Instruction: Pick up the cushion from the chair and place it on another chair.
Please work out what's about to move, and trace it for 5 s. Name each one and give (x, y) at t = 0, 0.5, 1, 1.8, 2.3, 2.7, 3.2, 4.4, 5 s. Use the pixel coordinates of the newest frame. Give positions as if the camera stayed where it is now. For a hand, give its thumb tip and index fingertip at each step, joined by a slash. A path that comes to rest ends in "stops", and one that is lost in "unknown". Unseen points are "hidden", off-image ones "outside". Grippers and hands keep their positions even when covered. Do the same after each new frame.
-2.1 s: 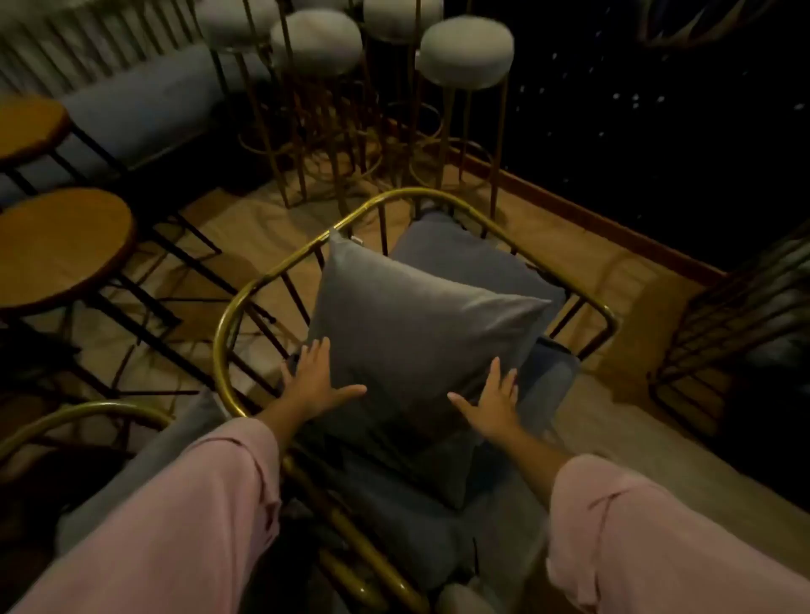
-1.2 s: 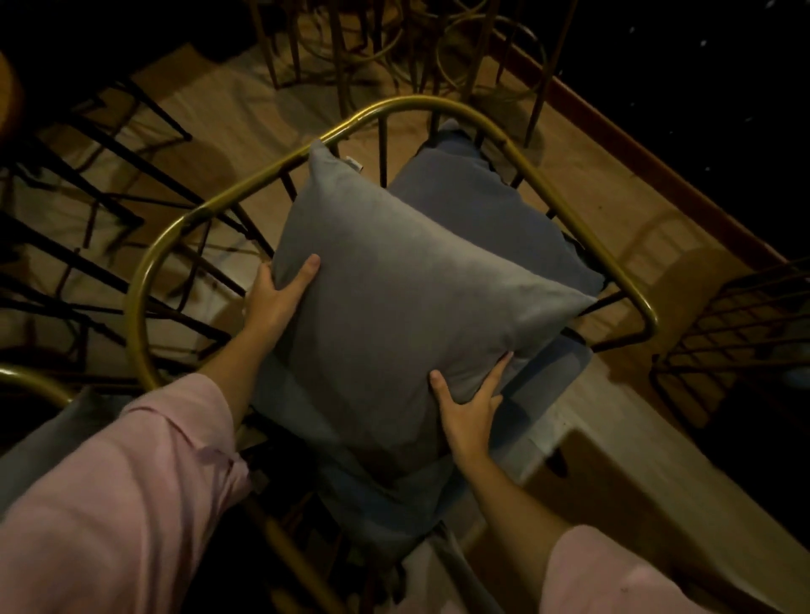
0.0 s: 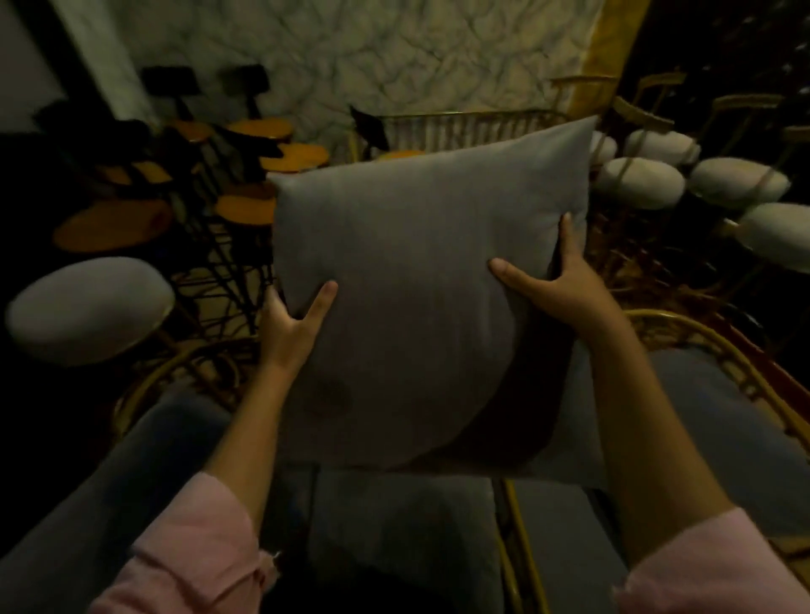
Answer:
grey velvet cushion: (430, 317) (286, 466) (289, 457) (500, 482) (500, 482) (500, 482) (500, 482) (500, 482) (310, 451)
blue velvet cushion: (721, 437) (721, 437) (721, 437) (721, 437) (764, 399) (736, 428) (688, 447) (639, 480) (639, 480)
left hand: (327, 286)/(292, 280) (251, 453)/(176, 456) (383, 428)/(348, 400) (614, 459)/(584, 449) (619, 426)/(611, 446) (618, 453)/(596, 465) (589, 458)/(563, 473) (548, 454)/(513, 443) (240, 491)/(187, 508)
right hand: (485, 264)/(564, 215) (333, 424)/(366, 378) (445, 452)/(459, 414) (757, 453)/(776, 443) (733, 418)/(751, 409) (724, 448)/(728, 434) (705, 446)/(706, 447) (635, 452)/(649, 440) (373, 402)/(394, 390)

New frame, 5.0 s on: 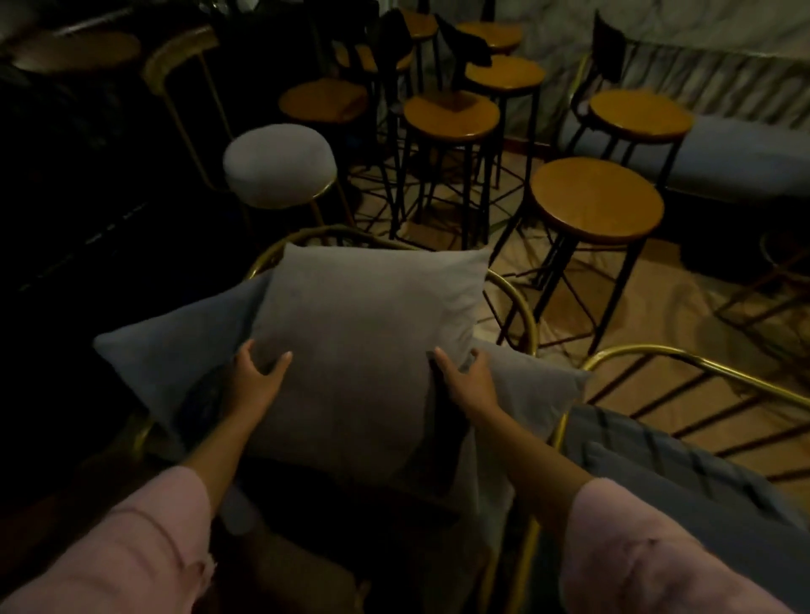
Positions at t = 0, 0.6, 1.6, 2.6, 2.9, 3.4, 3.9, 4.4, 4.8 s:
grey velvet cushion: (364, 357) (377, 375) outside (788, 424) stops
grey velvet cushion: (519, 411) (519, 411) (519, 411) (519, 411) (519, 411) (454, 432) (447, 440) (468, 454) (644, 559)
left hand: (292, 355)/(256, 346) (283, 304)/(281, 332) outside/(736, 325) (514, 438)/(501, 424) (412, 459)/(382, 459) (396, 375)/(378, 383) (408, 343)/(400, 366) (409, 343)/(373, 345) (629, 455)/(558, 430)
right hand: (429, 344)/(464, 346) (484, 334)/(494, 346) outside (694, 471)/(682, 471) (541, 423)/(548, 417) (483, 423)/(555, 420) (487, 425)/(555, 418) (539, 504)/(610, 483) outside

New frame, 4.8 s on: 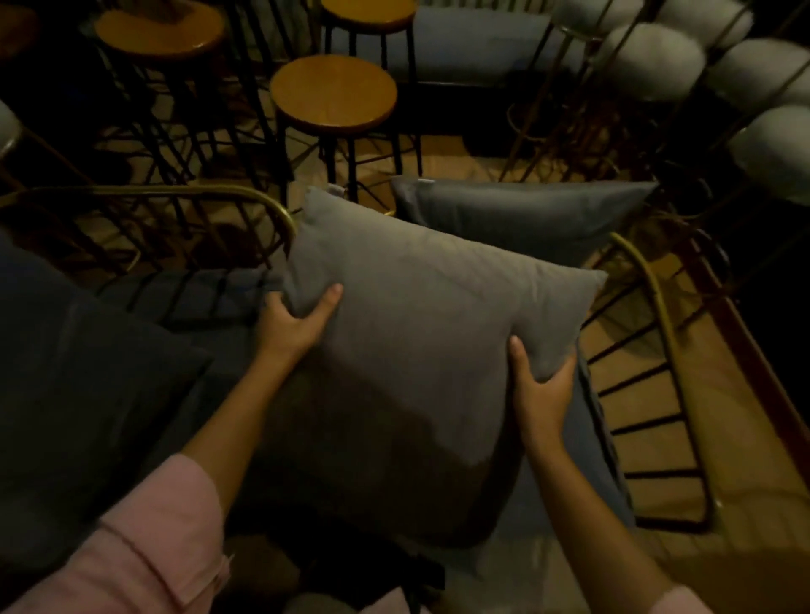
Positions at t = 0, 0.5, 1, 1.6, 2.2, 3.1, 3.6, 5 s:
grey velvet cushion: (411, 373) (494, 395) (492, 379) (492, 379) (492, 379) (492, 379) (492, 379) (469, 394)
blue velvet cushion: (76, 399) (76, 399) (76, 399) (76, 399) outside (104, 415) (86, 417) (122, 441)
left hand: (330, 288)/(292, 298) (494, 364)/(423, 342) (390, 428)/(344, 389) outside outside (22, 424)/outside (59, 432)/(12, 420) (403, 319)/(366, 320)
right hand: (506, 339)/(560, 327) (567, 360)/(603, 345) (455, 414)/(478, 375) (169, 428)/(210, 383) (89, 397)/(128, 425) (142, 402)/(205, 365) (172, 407)/(237, 379) (595, 373)/(610, 372)

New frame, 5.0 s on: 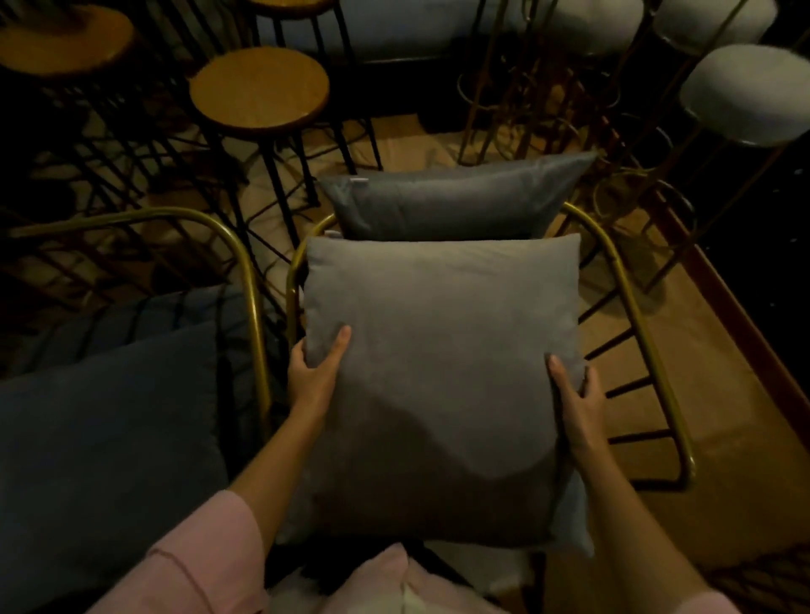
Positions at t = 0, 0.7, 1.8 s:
grey velvet cushion: (443, 386) (115, 302) (102, 262)
left hand: (349, 332)/(316, 334) outside outside
right hand: (549, 359)/(567, 353) (89, 242)/(145, 238) (100, 282)/(150, 257)

